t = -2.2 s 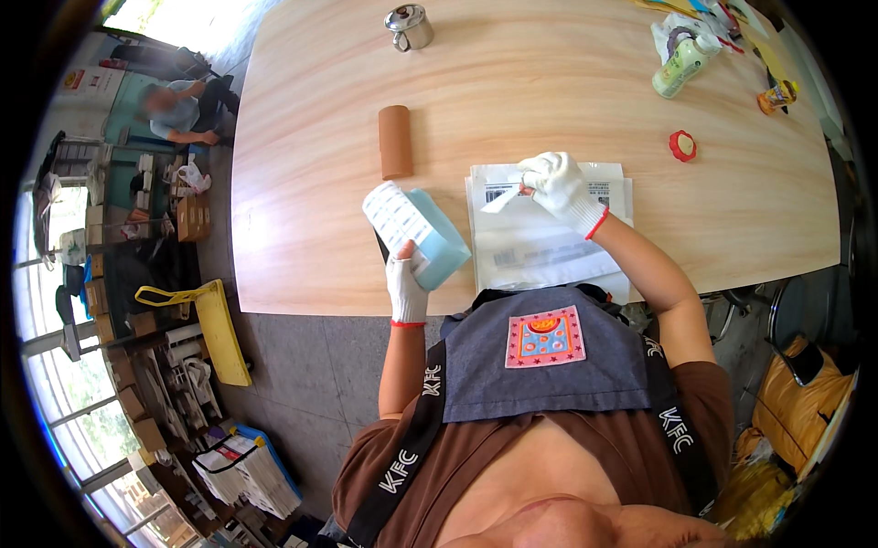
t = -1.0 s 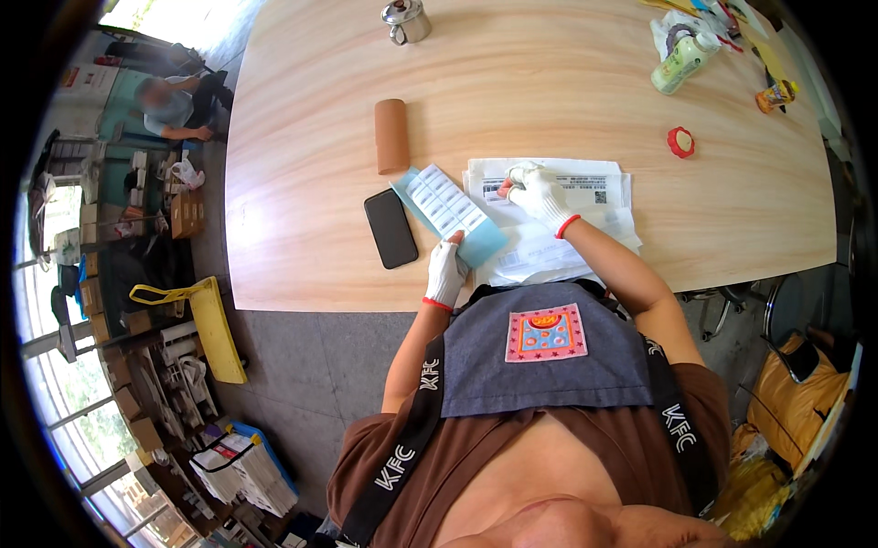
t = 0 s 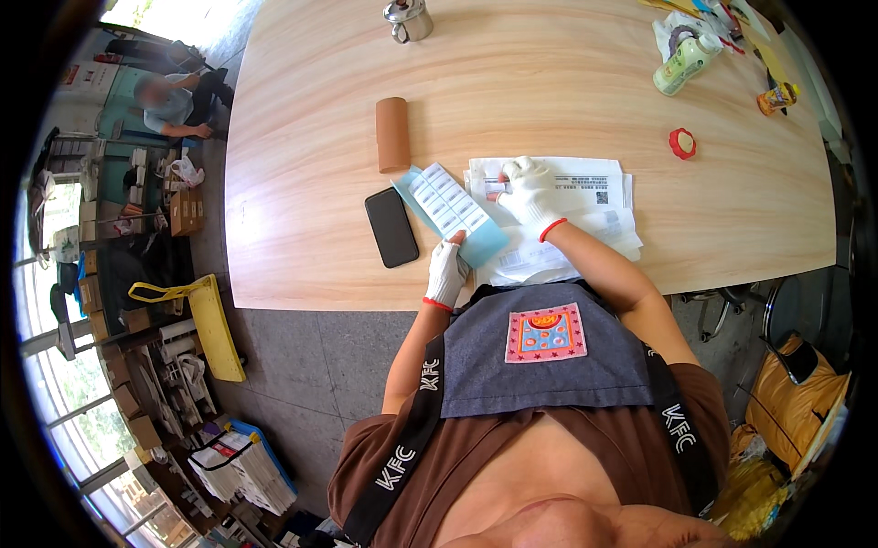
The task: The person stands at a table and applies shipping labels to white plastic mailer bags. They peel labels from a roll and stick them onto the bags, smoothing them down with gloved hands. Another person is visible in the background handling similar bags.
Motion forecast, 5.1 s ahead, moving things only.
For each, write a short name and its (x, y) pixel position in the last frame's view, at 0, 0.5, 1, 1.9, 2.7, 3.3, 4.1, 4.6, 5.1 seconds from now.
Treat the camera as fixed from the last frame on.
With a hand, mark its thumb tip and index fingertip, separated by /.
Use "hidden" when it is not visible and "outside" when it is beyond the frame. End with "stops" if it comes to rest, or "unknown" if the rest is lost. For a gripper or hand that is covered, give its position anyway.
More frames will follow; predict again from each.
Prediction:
light blue label backing strip: (451, 215) (450, 214) (421, 219) (452, 224) (456, 225) (456, 225) (434, 225) (450, 222) (441, 217)
white plastic mailer bag: (553, 203) (552, 204) (546, 234) (578, 238) hidden hidden hidden hidden hidden
white plastic mailer bag: hidden hidden hidden (552, 202) (552, 202) (552, 202) (547, 235) (580, 237) hidden
small white barcode label: hidden hidden hidden (482, 236) (494, 187) (495, 190) hidden hidden hidden
left hand: (457, 232)/(466, 225) (458, 231)/(466, 224) (414, 233)/(423, 223) (467, 237)/(472, 230) (465, 234)/(470, 232) (467, 237)/(470, 233) (426, 233)/(428, 220) (464, 235)/(471, 228) (462, 235)/(470, 229)
right hand: (499, 190)/(505, 177) (511, 161)/(519, 159) (529, 200)/(534, 200) (494, 234)/(494, 231) (502, 183)/(506, 182) (497, 182)/(508, 168) (529, 202)/(532, 203) (493, 244)/(494, 232) (476, 240)/(475, 229)

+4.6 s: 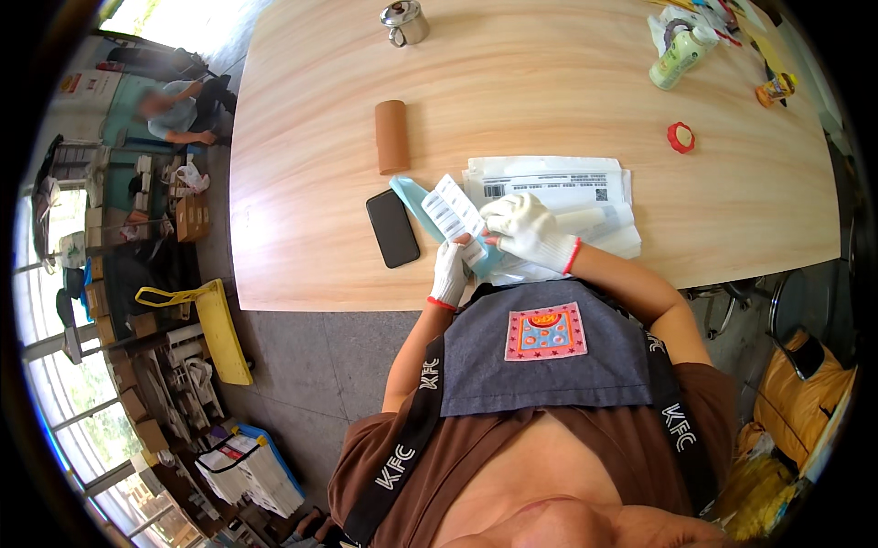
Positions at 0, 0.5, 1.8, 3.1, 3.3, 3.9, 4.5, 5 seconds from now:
small white barcode label: hidden (471, 233) (494, 188) hidden hidden hidden hidden hidden
small white barcode label: hidden hidden hidden hidden (483, 222) (496, 188) stops
right hand: (493, 243)/(493, 231) (476, 240)/(474, 228) (501, 185)/(508, 175) (505, 230)/(501, 218) (489, 230)/(486, 219) (503, 188)/(509, 186) (501, 187)/(509, 184) (514, 164)/(518, 158)

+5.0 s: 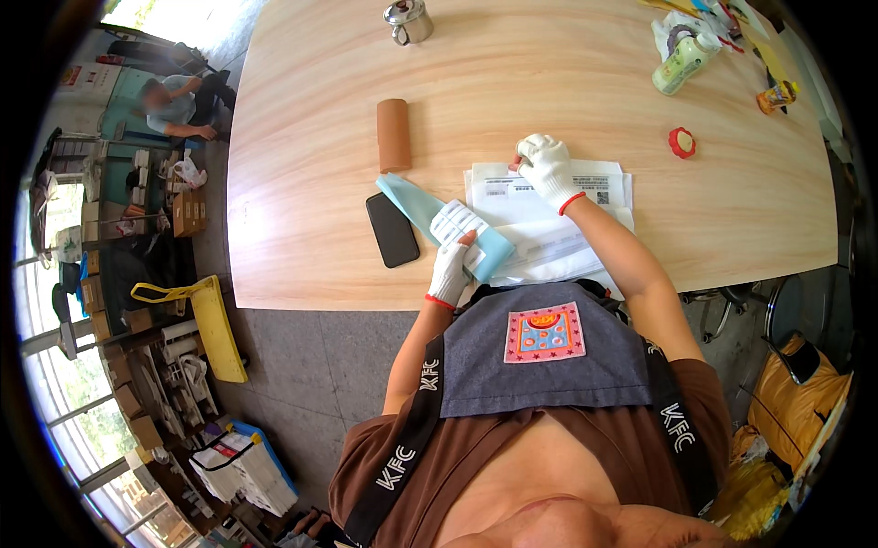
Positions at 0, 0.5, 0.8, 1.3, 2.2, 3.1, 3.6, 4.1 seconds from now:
white plastic mailer bag: (551, 207) (549, 235) (557, 241) (579, 237) hidden hidden hidden hidden
white plastic mailer bag: hidden hidden (552, 199) (552, 199) (552, 199) (553, 206) (549, 236) (578, 234)
small white barcode label: hidden hidden hidden (476, 231) (497, 187) (497, 187) hidden hidden
left hand: (470, 233)/(472, 228) (425, 241)/(425, 223) (465, 230)/(470, 221) (467, 231)/(477, 226) unknown
right hand: (516, 166)/(521, 160) (539, 201)/(540, 199) (540, 272)/(546, 266) (487, 237)/(484, 225) (506, 186)/(516, 185) (514, 164)/(522, 159) (535, 209)/(540, 205) (497, 228)/(496, 215)

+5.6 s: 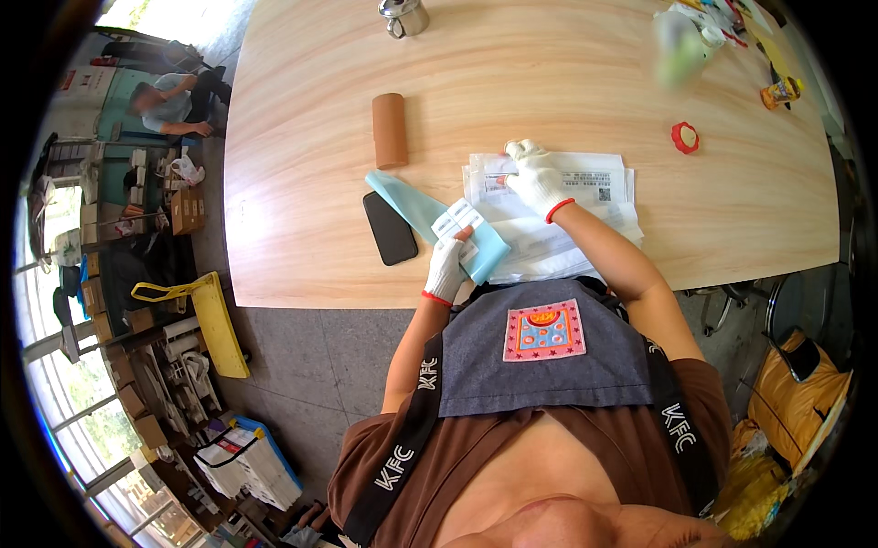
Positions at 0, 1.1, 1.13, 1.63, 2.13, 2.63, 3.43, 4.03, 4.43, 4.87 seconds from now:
white plastic mailer bag: hidden (552, 194) (552, 194) (552, 194) (552, 194) (552, 194) (552, 194) (552, 194) (551, 203) (551, 237)
small white barcode label: hidden hidden hidden (466, 226) (476, 228) (494, 193) (490, 191) (491, 191) hidden hidden
left hand: (466, 228)/(469, 222) (466, 224)/(472, 220) (466, 223)/(472, 220) (458, 224)/(469, 222) (470, 229)/(479, 224) (461, 236)/(468, 233) (461, 236)/(468, 234) (461, 235)/(468, 232) (452, 237)/(459, 227) (415, 235)/(423, 220)
right hand: (502, 171)/(510, 170) (520, 265)/(524, 254) (509, 255)/(514, 244) (479, 232)/(474, 225) (489, 234)/(490, 227) (501, 198)/(507, 195) (496, 189)/(505, 188) (503, 172)/(512, 159) (512, 176)/(520, 172) (535, 233)/(540, 230)

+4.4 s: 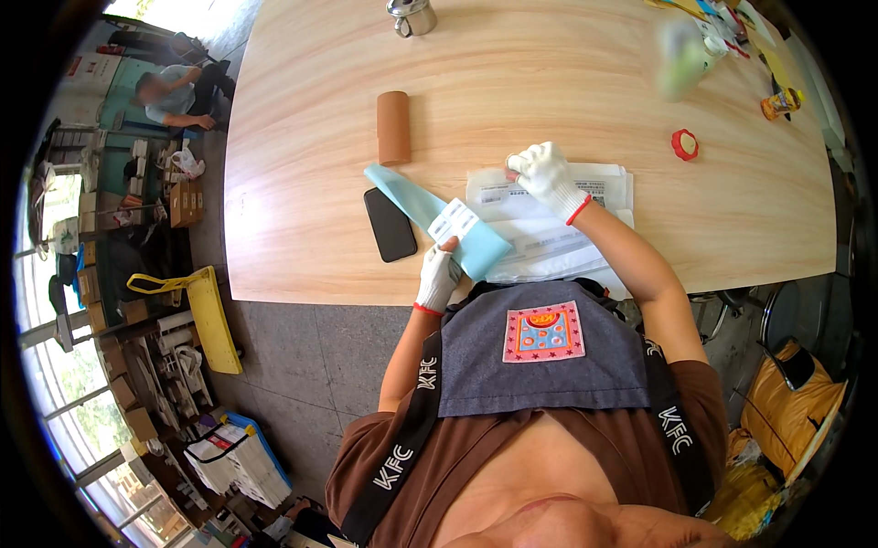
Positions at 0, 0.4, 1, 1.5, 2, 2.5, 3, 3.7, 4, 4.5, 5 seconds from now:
white plastic mailer bag: (550, 205) (550, 239) (574, 240) hidden hidden hidden hidden hidden hidden hidden hidden
white plastic mailer bag: hidden hidden (556, 197) (556, 197) (556, 197) (556, 197) (554, 199) (555, 235) (554, 239) (557, 245) (558, 247)
small white barcode label: hidden hidden hidden (482, 229) (497, 193) (498, 194) hidden hidden hidden hidden hidden
left hand: (450, 237)/(458, 228) (414, 232)/(423, 218) (468, 230)/(478, 219) (470, 230)/(480, 223) (468, 230)/(476, 226) (468, 230)/(476, 226) (463, 231)/(472, 225) (415, 240)/(426, 222) (411, 236)/(423, 221) (409, 229)/(418, 216) (444, 214)/(450, 209)
right hand: (513, 178)/(520, 175) (534, 234)/(539, 232) (500, 219)/(493, 208) (496, 232)/(498, 225) (505, 190)/(510, 190) (502, 189)/(512, 177) (518, 180)/(524, 177) (542, 221)/(542, 216) (544, 227)/(543, 222) (538, 243)/(539, 240) (535, 269)/(539, 267)

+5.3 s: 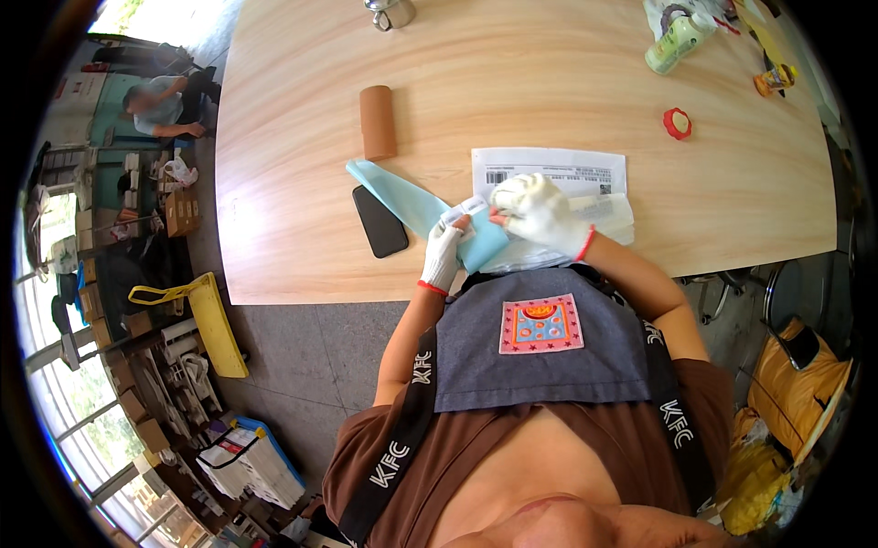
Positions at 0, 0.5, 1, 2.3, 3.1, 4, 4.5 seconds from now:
light blue label backing strip: (429, 215) (424, 213) (430, 216) (428, 216) (429, 215) (449, 214) (617, 121)
white plastic mailer bag: (550, 175) (550, 175) (550, 175) (553, 210) (556, 216) (550, 177) (550, 177)
small white barcode label: hidden (468, 223) (500, 176) hidden hidden hidden hidden
left hand: (465, 215)/(474, 208) (462, 217)/(475, 212) (460, 220)/(472, 216) (460, 219)/(472, 215) (457, 224)/(467, 219) (495, 231)/(499, 209) (529, 115)/(517, 52)
right hand: (497, 222)/(505, 214) (480, 230)/(474, 221) (507, 172)/(510, 171) (540, 192)/(541, 188) (547, 224)/(548, 221) (498, 228)/(490, 206) (653, 144)/(652, 140)

